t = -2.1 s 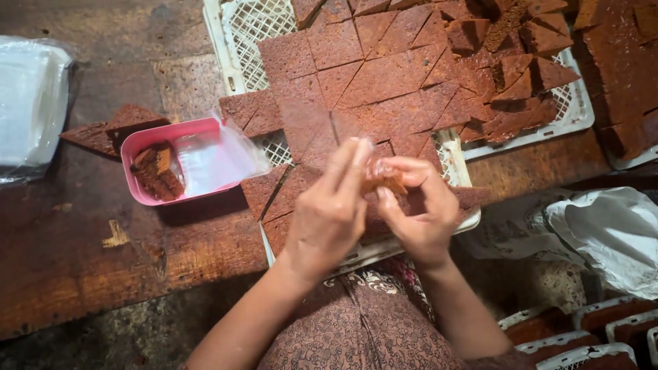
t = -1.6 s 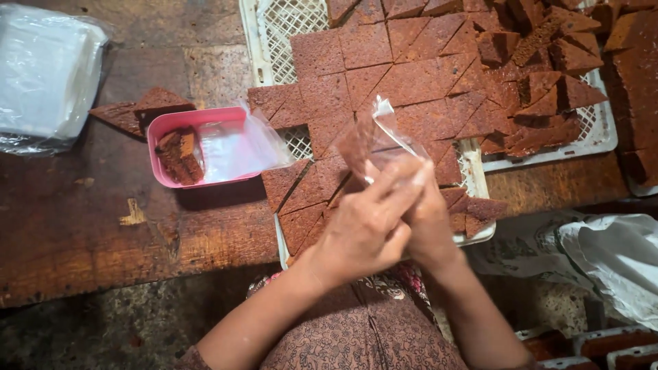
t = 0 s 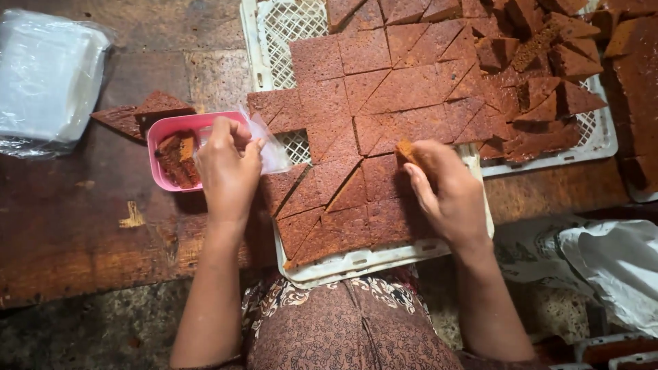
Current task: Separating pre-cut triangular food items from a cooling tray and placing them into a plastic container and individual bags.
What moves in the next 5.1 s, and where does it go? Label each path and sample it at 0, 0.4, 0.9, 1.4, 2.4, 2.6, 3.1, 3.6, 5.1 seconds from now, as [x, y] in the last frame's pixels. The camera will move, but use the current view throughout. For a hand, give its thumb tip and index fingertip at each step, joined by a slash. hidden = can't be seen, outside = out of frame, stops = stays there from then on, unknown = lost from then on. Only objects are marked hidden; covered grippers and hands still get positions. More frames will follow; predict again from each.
triangular brown cake piece: [409, 156] [374, 179] [363, 182] hidden hidden hidden hidden hidden hidden
triangular brown cake piece: [265, 104] [265, 104] [265, 104] [265, 104] [291, 117] hidden hidden hidden hidden
triangular brown cake piece: [289, 114] [289, 114] [289, 114] [289, 114] [289, 114] [289, 114] [318, 115] [317, 119] hidden
triangular brown cake piece: [280, 186] [280, 186] [280, 186] [280, 186] [280, 186] [280, 186] [280, 186] [280, 186] [315, 139]
small clear plastic bag: [257, 144] [250, 141] [328, 149] hidden hidden hidden hidden hidden hidden
small clear plastic bag: hidden hidden hidden [259, 138] [299, 118] hidden hidden hidden hidden
small clear plastic bag: hidden hidden hidden hidden hidden hidden [254, 140] [330, 132] hidden
left hand: [256, 142]/[245, 138] [239, 151]/[247, 142] [326, 181]/[352, 142] [262, 147]/[249, 130] [327, 171]/[339, 145] [247, 152]/[251, 119] [248, 151]/[254, 141] [342, 187]/[359, 154] [330, 181]/[351, 147]
right hand: [405, 166]/[409, 147] [388, 203]/[373, 162] [353, 187]/[359, 156] [346, 42]/[332, 35] [316, 139]/[316, 99] [336, 93]/[331, 60] [319, 141]/[326, 110] [335, 128]/[329, 112] [330, 154]/[339, 117]

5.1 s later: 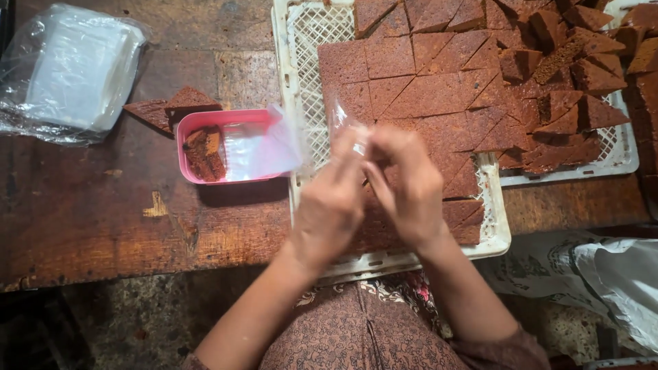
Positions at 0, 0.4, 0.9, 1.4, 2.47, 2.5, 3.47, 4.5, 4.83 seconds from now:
triangular brown cake piece: [323, 194] [323, 194] [338, 162] [402, 79] hidden hidden hidden hidden hidden
triangular brown cake piece: [317, 226] [317, 226] [317, 226] hidden [351, 162] [351, 163] hidden hidden hidden
small clear plastic bag: hidden hidden [289, 140] [372, 102] hidden hidden hidden hidden hidden
left hand: [360, 180]/[385, 148] [285, 145]/[277, 108] [282, 150]/[295, 129] [305, 164]/[323, 119] [286, 151]/[285, 145] [284, 152]/[286, 145] [287, 151]/[281, 121] [307, 144]/[286, 103] [303, 149]/[286, 150]
right hand: [360, 154]/[374, 118] [364, 163]/[345, 130] [361, 165]/[364, 144] [413, 56]/[471, 28] [366, 178]/[373, 160] [366, 176]/[371, 160] [330, 247]/[328, 219] outside [376, 29]/[398, 5]

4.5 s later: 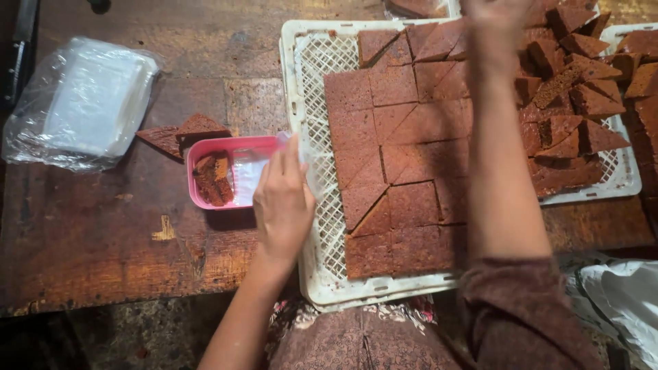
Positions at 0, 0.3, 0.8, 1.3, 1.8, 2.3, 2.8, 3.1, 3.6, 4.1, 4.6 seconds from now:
triangular brown cake piece: [374, 44] [372, 59] [350, 180] hidden hidden hidden hidden hidden hidden hidden hidden
triangular brown cake piece: [397, 53] [397, 53] [397, 53] [397, 53] [383, 95] [354, 135] [414, 203] [469, 264] hidden hidden hidden
triangular brown cake piece: [421, 37] [421, 37] [421, 37] [421, 37] [421, 37] [421, 37] [421, 37] [421, 37] [398, 43] [395, 140] [386, 176]
small clear plastic bag: hidden [292, 163] [329, 159] hidden hidden hidden hidden hidden hidden hidden hidden
small clear plastic bag: hidden hidden hidden hidden [291, 161] [357, 130] [418, 194] [469, 247] hidden hidden hidden
left hand: [314, 174]/[295, 137] [310, 178]/[294, 180] [338, 191]/[350, 147] [316, 181]/[292, 139] [295, 178]/[306, 150] [359, 195]/[374, 157] [289, 182]/[294, 155] [300, 180]/[286, 153] [304, 183]/[303, 162] [320, 172]/[297, 141] [299, 173]/[296, 166]
right hand: [424, 8]/[409, 15] [380, 64]/[400, 42] [359, 184]/[353, 168] [417, 52]/[381, 37] [400, 120]/[376, 99] [370, 135]/[372, 112] unknown

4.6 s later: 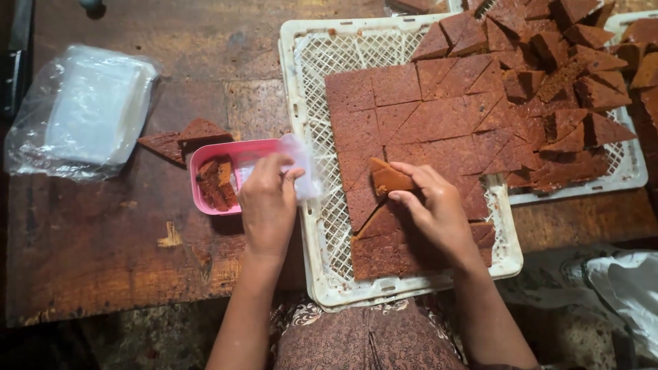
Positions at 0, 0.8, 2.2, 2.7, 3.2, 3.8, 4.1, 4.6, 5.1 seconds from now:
triangular brown cake piece: hidden hidden [433, 160] [394, 217] hidden hidden hidden hidden hidden
triangular brown cake piece: hidden hidden [402, 164] [402, 164] [402, 164] [407, 149] [375, 198] [373, 182] hidden
small clear plastic bag: hidden hidden [297, 172] [344, 165] [534, 19] hidden hidden hidden hidden
small clear plastic bag: hidden hidden hidden hidden hidden [290, 172] [308, 160] [357, 153] hidden
left hand: [300, 175]/[297, 167] [300, 178]/[294, 140] [292, 188]/[301, 174] [377, 205]/[397, 166] [249, 183]/[230, 187] [296, 183]/[290, 177] [332, 204]/[340, 163] [363, 212]/[392, 179] [313, 173]/[296, 138]
right hand: [394, 195]/[391, 164] outside [433, 178]/[446, 153] [407, 221]/[408, 204] [568, 60]/[615, 48] [403, 170]/[414, 148] [385, 210]/[393, 189] [389, 190]/[401, 181] [451, 151]/[467, 129]

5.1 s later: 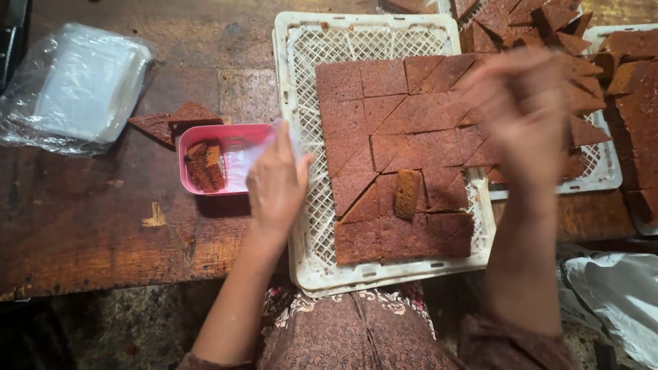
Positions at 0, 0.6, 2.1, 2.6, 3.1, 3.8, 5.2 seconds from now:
triangular brown cake piece: [407, 193] [386, 183] hidden hidden hidden hidden hidden
triangular brown cake piece: [330, 75] [330, 75] [328, 76] [331, 167] hidden hidden hidden
triangular brown cake piece: [347, 87] [347, 87] [347, 87] [347, 87] [347, 87] [334, 176] [360, 173]
small clear plastic bag: hidden hidden [271, 137] [293, 141] hidden hidden hidden
small clear plastic bag: hidden hidden hidden hidden hidden [271, 125] [376, 144]
left hand: [300, 158]/[283, 122] [284, 159]/[281, 151] [277, 163]/[283, 156] [313, 168]/[322, 122] [284, 167]/[280, 123] [303, 179]/[306, 130] [405, 211]/[421, 199]
right hand: [427, 131]/[443, 112] [386, 194]/[388, 164] [339, 80]/[351, 67] [341, 170]/[332, 140] [370, 64]/[346, 31] [335, 185]/[322, 148] [378, 209]/[371, 180]

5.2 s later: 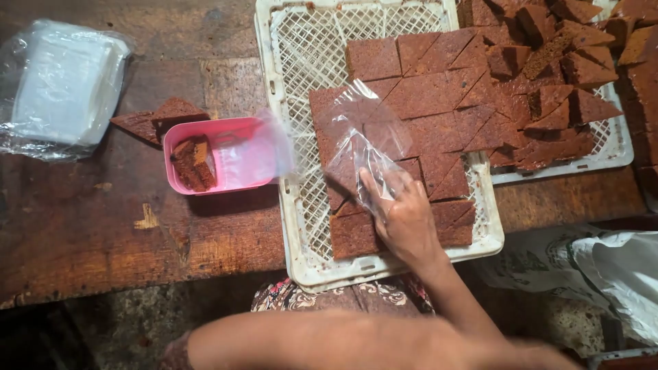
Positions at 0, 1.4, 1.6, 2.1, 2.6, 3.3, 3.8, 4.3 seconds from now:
triangular brown cake piece: [324, 103] [324, 103] [324, 103] [324, 103] [323, 112] [295, 129] [319, 156] hidden
small clear plastic bag: [365, 139] [363, 187] [350, 191] [330, 180] [225, 137] hidden hidden hidden
small clear plastic bag: hidden hidden hidden hidden hidden [259, 150] [281, 148] hidden
left hand: [393, 211]/[410, 197] [366, 160]/[365, 167] [366, 169]/[370, 181] [314, 184]/[300, 174] [231, 163]/[239, 138] [248, 167]/[253, 150] [295, 177]/[297, 131] [278, 162]/[257, 125]
right hand: [370, 205]/[361, 176] [391, 157]/[371, 104] [362, 178]/[365, 168] [333, 161]/[329, 144] [342, 94]/[341, 93] [301, 157]/[287, 131] [307, 160]/[315, 135] [333, 108]/[331, 70]

